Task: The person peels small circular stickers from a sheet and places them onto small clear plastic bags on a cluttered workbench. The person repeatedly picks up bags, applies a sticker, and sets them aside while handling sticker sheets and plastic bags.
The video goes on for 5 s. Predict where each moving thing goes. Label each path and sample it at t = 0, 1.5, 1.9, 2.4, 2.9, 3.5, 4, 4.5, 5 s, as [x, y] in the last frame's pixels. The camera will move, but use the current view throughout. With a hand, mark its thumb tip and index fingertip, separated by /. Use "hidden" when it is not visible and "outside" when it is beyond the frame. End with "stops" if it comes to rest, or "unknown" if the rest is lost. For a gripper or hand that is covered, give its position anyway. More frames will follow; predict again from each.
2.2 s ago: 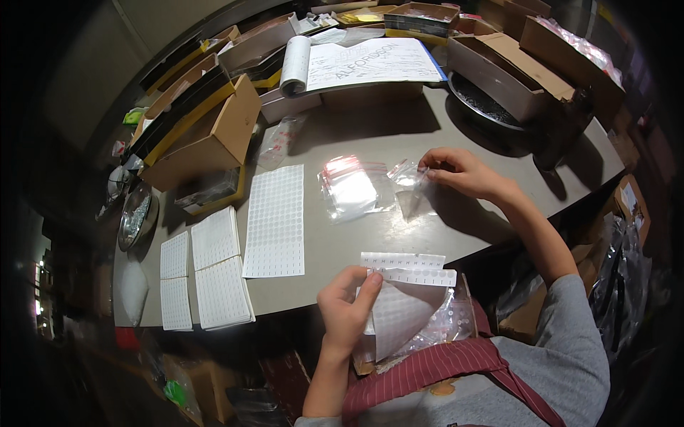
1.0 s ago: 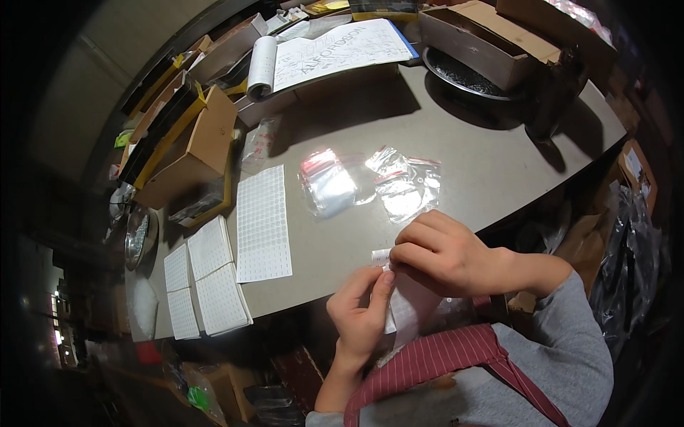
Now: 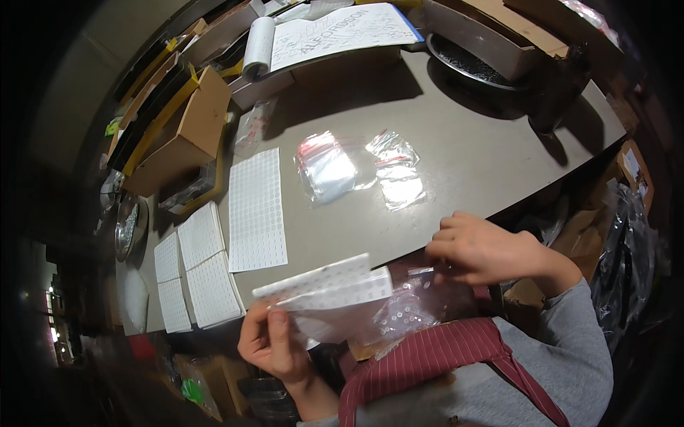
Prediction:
white sticker sheet with mostly empty circles: [337, 310] [400, 299] [411, 298] [403, 300] [402, 304] [399, 298] [405, 286] [404, 278] [401, 275]
white sticker sheet with H labels: [318, 275] [389, 249] [382, 253] [368, 257] [382, 260] [392, 244] [404, 227] [406, 218] [401, 215]
small clear zip bag: [390, 149] [390, 149] [390, 149] [390, 149] [390, 149] [390, 149] [426, 136] [441, 126] [440, 126]
left hand: [276, 311]/[279, 300] [357, 267]/[363, 264] [383, 275]/[386, 267] [377, 275]/[378, 266] [378, 280]/[379, 271] [375, 266]/[377, 259] [388, 243]/[390, 240] [389, 234]/[391, 230] [385, 232]/[387, 226]
right hand: [446, 271]/[442, 256] [420, 245]/[414, 237] [414, 236]/[410, 225] [398, 253]/[389, 236] [404, 243]/[397, 236] [422, 177]/[419, 165] [445, 138]/[445, 128] [458, 129]/[457, 123] [460, 134]/[458, 128]

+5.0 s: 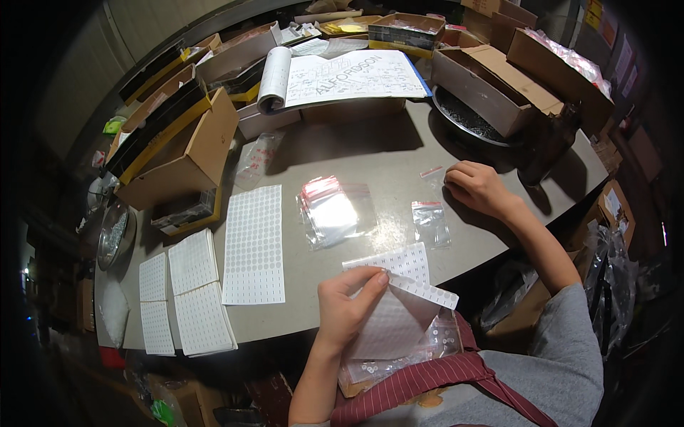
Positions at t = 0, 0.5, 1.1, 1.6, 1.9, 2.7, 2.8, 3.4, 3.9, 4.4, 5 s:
white sticker sheet with mostly empty circles: [395, 318] [397, 317] [404, 315] [403, 312] [401, 312] [290, 387] [277, 388] [348, 358] [343, 335] [352, 307] [408, 328]
white sticker sheet with H labels: [398, 263] [394, 261] [361, 262] [397, 258] [388, 259] [272, 326] [270, 324] [334, 276] [319, 244] [330, 233] [353, 279]
small clear zip bag: [436, 179] [433, 180] [439, 189] [439, 181] [435, 182] [439, 293] [435, 313] hidden hidden hidden hidden
small clear zip bag: [431, 223] [431, 223] [431, 223] [431, 223] [431, 223] [431, 223] [431, 223] [410, 196] [422, 196] stops
left hand: [383, 278]/[383, 273] [380, 275]/[381, 270] [381, 275]/[382, 272] [376, 276]/[379, 272] [352, 273]/[359, 271] [246, 314]/[256, 308] [254, 302]/[263, 296] [297, 295]/[303, 291] [291, 264]/[293, 261] [297, 268]/[299, 260] [354, 297]/[356, 295]
right hand: [453, 186]/[452, 181] [445, 192]/[444, 186] [411, 270]/[396, 256] [443, 183]/[442, 175] [450, 183]/[447, 173] [468, 291]/[460, 277] [458, 296]/[449, 285] [401, 188]/[404, 182] [401, 159]/[419, 148] [383, 265]/[372, 236] [419, 277]/[397, 270]

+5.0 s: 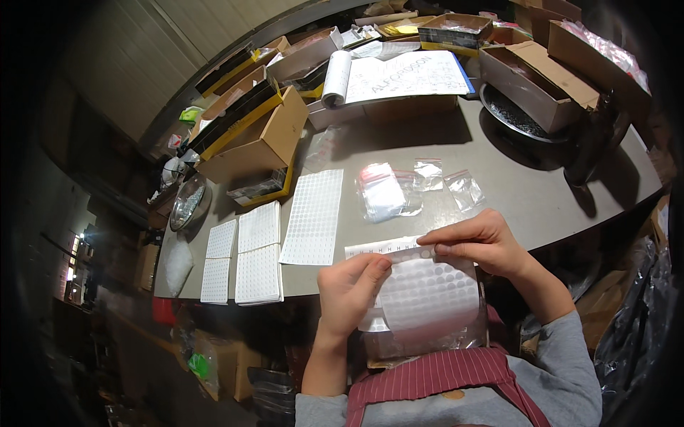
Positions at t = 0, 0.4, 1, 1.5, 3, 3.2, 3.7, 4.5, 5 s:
white sticker sheet with mostly empty circles: [427, 299] [425, 308] [441, 310] [427, 301] [419, 284] [425, 282] [432, 276] [428, 277] [422, 279]
white sticker sheet with H labels: [387, 247] [396, 258] [402, 260] [407, 245] [429, 232] [430, 229] [438, 224] [441, 229] [423, 227]
left hand: [384, 261]/[388, 262] [380, 265]/[391, 273] [413, 278]/[414, 274] [423, 263]/[424, 259] [423, 249]/[424, 248] [423, 247]/[424, 246] [417, 243]/[423, 234] stops
right hand: [443, 252]/[425, 243] [455, 271]/[431, 262] [440, 275]/[438, 269] [443, 265]/[445, 252] [446, 162]/[451, 156] [436, 219]/[439, 201] [457, 232]/[455, 217] stops

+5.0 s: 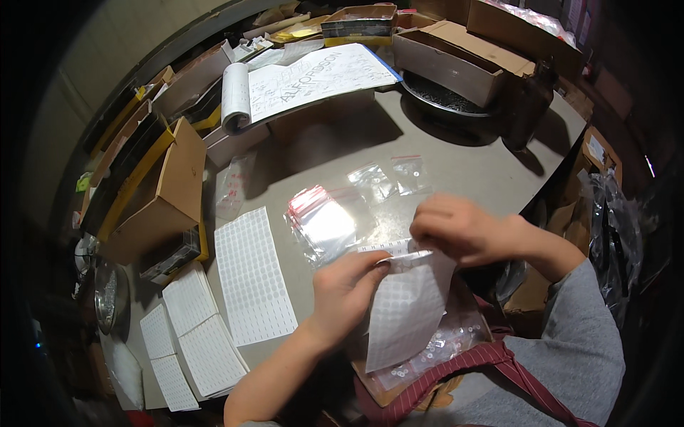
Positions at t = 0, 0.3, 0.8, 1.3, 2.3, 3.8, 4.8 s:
white sticker sheet with mostly empty circles: [408, 304] [409, 309] [413, 311] [420, 314] [384, 375] [387, 340] [388, 326]
white sticker sheet with H labels: [387, 248] [411, 248] [410, 253] [425, 261] [333, 296] [332, 269] [376, 269]
small clear zip bag: [410, 174] [412, 176] [423, 175] [434, 175] hidden hidden hidden
small clear zip bag: [372, 183] [372, 183] [359, 181] [414, 177] hidden hidden hidden
left hand: [382, 269]/[384, 257] [386, 271]/[387, 258] [393, 275]/[396, 263] [384, 281]/[389, 266] [315, 330]/[315, 317] [339, 279]/[343, 282] [345, 280]/[348, 283]
right hand: [430, 237]/[421, 227] [409, 174]/[411, 168] [371, 184]/[365, 175] [419, 191]/[397, 171] [386, 288]/[382, 293] [375, 280]/[364, 273] [417, 177]/[418, 177]

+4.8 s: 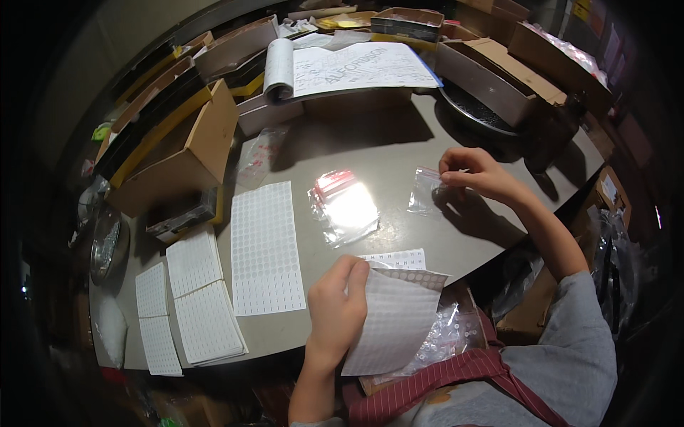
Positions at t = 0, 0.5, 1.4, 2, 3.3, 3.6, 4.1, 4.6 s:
white sticker sheet with H labels: [393, 259] [394, 258] [392, 253] [392, 251] [390, 255] [389, 256] [382, 259] [380, 251]
small clear zip bag: [425, 190] [432, 191] [428, 195] [449, 182] [460, 185] [460, 185] [460, 185] hidden
right hand: [444, 180]/[445, 181] [438, 192]/[442, 181] [429, 182]/[436, 185] [451, 183]/[445, 171] [418, 244]/[406, 236] [416, 243]/[413, 232] [418, 249]/[416, 239] [403, 178]/[406, 178]

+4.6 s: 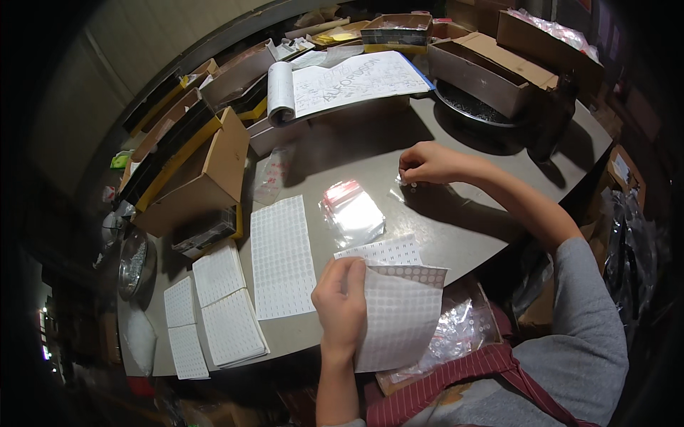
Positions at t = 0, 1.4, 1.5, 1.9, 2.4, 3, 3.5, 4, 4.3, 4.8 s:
white sticker sheet with mostly empty circles: [401, 317] [313, 397] [303, 409] [359, 376] [389, 336] [390, 338] [420, 314] stops
white sticker sheet with H labels: [387, 252] [320, 348] [325, 342] [361, 304] [354, 284] [350, 286] [407, 252] [397, 250] [392, 250] [389, 251]
stack of clear zip bags: [354, 213] [354, 213] [354, 213] [354, 213] [354, 213] [354, 213] [349, 209] [358, 200] stops
small clear zip bag: [406, 186] [413, 298] hidden hidden hidden hidden hidden hidden hidden hidden
small clear zip bag: hidden hidden hidden hidden hidden hidden hidden [415, 191] [409, 189] [400, 188]
left hand: [358, 266]/[361, 267] [243, 340]/[258, 348] [261, 335]/[272, 342] [326, 309]/[328, 312] [328, 305]/[332, 303] [359, 303]/[352, 297] [398, 265]/[392, 262] [387, 264]/[382, 263] stops
right hand: [406, 182]/[410, 181] [451, 321]/[428, 306] [454, 341]/[435, 333] [420, 301]/[407, 288] [406, 295]/[387, 279] [395, 300]/[385, 283] [375, 234]/[351, 205] [438, 210]/[421, 186] [417, 178]/[415, 163] [406, 171]/[401, 159]

